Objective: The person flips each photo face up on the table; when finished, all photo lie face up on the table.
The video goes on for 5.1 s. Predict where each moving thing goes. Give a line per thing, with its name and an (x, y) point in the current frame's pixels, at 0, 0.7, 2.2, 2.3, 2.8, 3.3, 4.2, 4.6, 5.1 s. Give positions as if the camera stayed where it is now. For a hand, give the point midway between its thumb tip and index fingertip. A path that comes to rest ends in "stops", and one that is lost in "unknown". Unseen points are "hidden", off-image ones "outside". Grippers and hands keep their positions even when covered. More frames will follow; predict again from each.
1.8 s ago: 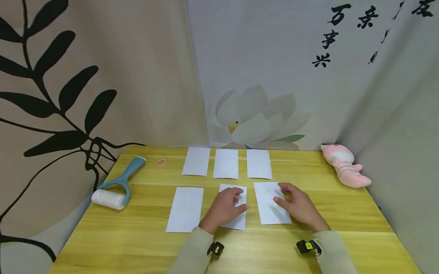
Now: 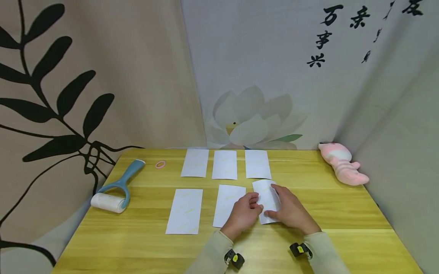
left hand: (257, 200) (256, 199) (270, 192) (271, 193) (264, 192) (257, 192) (249, 194) (248, 197) (250, 199)
right hand: (264, 199) (267, 206) (264, 185) (263, 186) (265, 186) (268, 185) (272, 190) (274, 194) (273, 198)

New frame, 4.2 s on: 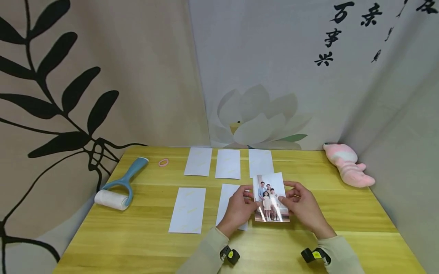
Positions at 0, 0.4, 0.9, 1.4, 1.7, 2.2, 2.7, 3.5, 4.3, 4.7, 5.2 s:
left hand: (253, 194) (252, 198) (253, 199) (251, 199) (243, 199) (227, 197) (218, 197) (221, 197) (218, 199) (221, 201) (221, 195)
right hand: (276, 190) (278, 194) (277, 198) (278, 199) (274, 198) (256, 196) (241, 197) (231, 212) (231, 211) (231, 213) (231, 203)

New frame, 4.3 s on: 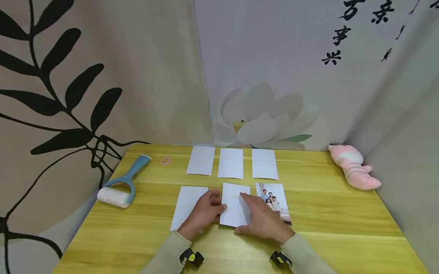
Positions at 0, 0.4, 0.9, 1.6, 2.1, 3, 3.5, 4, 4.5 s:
left hand: (220, 199) (223, 201) (223, 195) (238, 190) (245, 198) (229, 191) (223, 192) (220, 193) (220, 195)
right hand: (233, 211) (233, 213) (233, 203) (236, 187) (238, 192) (243, 193) stops

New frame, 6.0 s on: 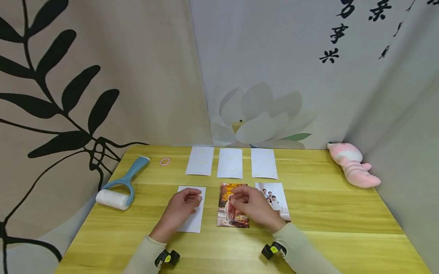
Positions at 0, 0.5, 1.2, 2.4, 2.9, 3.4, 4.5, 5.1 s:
family portrait photo: (189, 209) (189, 209) (189, 208) (187, 207) (187, 204) (188, 201) (210, 194) (211, 193)
left hand: (197, 196) (175, 195) (176, 195) (174, 199) (175, 198) (180, 191) (213, 192) (209, 187)
right hand: (227, 197) (209, 195) (194, 203) (187, 217) (186, 216) (188, 202) (208, 186) (212, 184)

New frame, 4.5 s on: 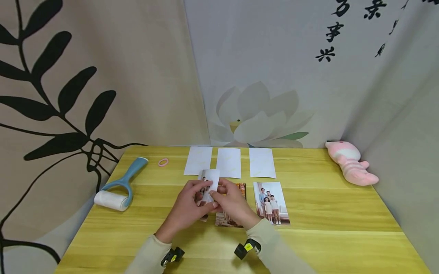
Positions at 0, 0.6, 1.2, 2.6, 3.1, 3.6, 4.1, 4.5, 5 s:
family portrait photo: (207, 194) (209, 193) (206, 195) (190, 202) stops
left hand: (211, 192) (207, 187) (193, 186) (175, 192) (176, 194) (177, 190) (202, 183) (219, 172) (235, 165)
right hand: (206, 186) (210, 184) (212, 187) (201, 198) (202, 198) (204, 197) (214, 193) (235, 182) (251, 170)

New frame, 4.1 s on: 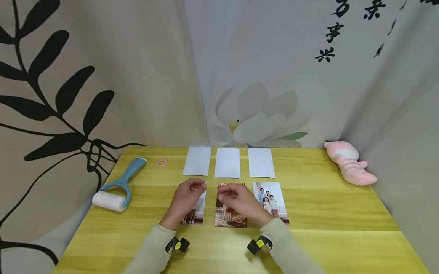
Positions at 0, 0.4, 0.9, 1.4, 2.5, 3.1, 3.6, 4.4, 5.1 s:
photo of man in dark sweater: (261, 163) (261, 163) (261, 163) (261, 163) (260, 162) (259, 160) (260, 158) (255, 158) (252, 163)
left hand: (201, 183) (218, 172) (234, 165) (245, 163) (245, 163) (249, 165) (252, 162) (257, 165) (253, 171)
right hand: (214, 194) (234, 183) (250, 170) (258, 164) (257, 167) (259, 167) (258, 164) (254, 159) (256, 163)

